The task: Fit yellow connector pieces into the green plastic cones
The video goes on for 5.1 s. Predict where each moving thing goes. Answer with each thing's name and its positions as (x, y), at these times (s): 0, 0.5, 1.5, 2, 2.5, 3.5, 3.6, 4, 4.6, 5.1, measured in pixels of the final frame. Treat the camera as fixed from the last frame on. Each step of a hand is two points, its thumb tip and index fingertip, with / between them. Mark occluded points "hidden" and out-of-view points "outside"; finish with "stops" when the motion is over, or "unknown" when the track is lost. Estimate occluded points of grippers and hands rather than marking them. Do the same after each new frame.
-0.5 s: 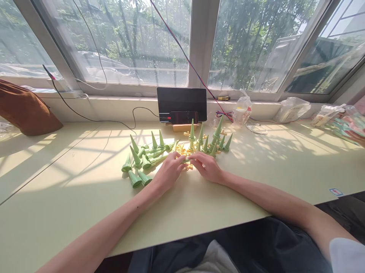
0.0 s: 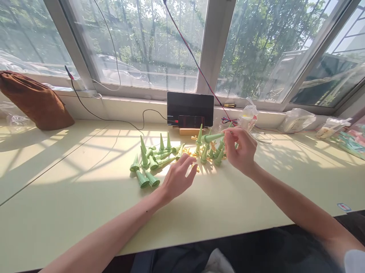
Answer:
green plastic cone: (212, 137) (215, 120) (211, 127) stops
left hand: (194, 166)/(196, 166) (195, 169)/(197, 173) (195, 170)/(197, 174) (195, 169)/(196, 173) (181, 158)/(182, 155) (184, 160)/(184, 158) (187, 161)/(185, 159) (189, 164)/(188, 153) (189, 163)/(190, 158) (188, 158)/(186, 151)
right hand: (227, 135)/(222, 135) (214, 104)/(219, 113) (213, 114)/(214, 121) (213, 116)/(213, 116) (194, 161)/(195, 167) (190, 166)/(193, 167) (191, 166)/(193, 166) (192, 166)/(193, 165) (191, 167)/(194, 168) (192, 160)/(194, 163)

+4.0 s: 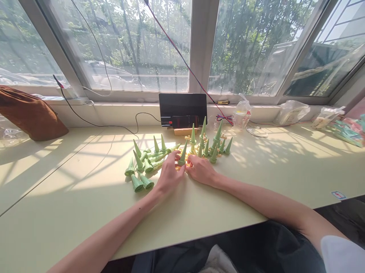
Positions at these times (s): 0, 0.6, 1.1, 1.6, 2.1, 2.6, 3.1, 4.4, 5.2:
green plastic cone: (183, 155) (182, 154) (177, 150) (182, 155) (182, 155) (181, 156) (180, 158) (183, 156) (180, 154)
left hand: (185, 165)/(183, 153) (185, 164)/(185, 158) (183, 159)/(180, 152) (186, 164)/(184, 157) (186, 164)/(184, 158) (185, 164)/(183, 159) (185, 165)/(184, 163) (184, 163)/(188, 155) (185, 161)/(185, 157)

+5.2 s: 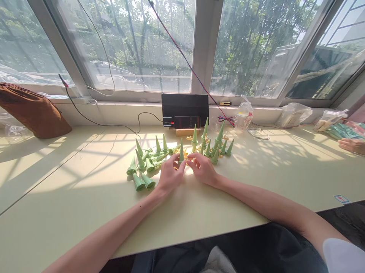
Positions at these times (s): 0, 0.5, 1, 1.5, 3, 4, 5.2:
right hand: (188, 162)/(188, 159) (189, 162)/(190, 166) (192, 159)/(196, 167) (189, 162)/(187, 155) (189, 164)/(193, 170) stops

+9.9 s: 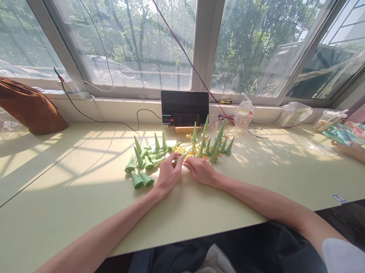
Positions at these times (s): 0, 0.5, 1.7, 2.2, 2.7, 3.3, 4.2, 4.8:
left hand: (185, 158)/(184, 157) (185, 158)/(184, 157) (188, 162)/(190, 155) (186, 160)/(189, 155) (186, 159)/(186, 164) (187, 158)/(186, 165) stops
right hand: (186, 164)/(189, 169) (186, 164)/(189, 169) (191, 155)/(195, 166) (189, 154)/(193, 165) (189, 158)/(191, 168) (190, 161)/(192, 168) (190, 157)/(195, 166) (191, 159)/(197, 166)

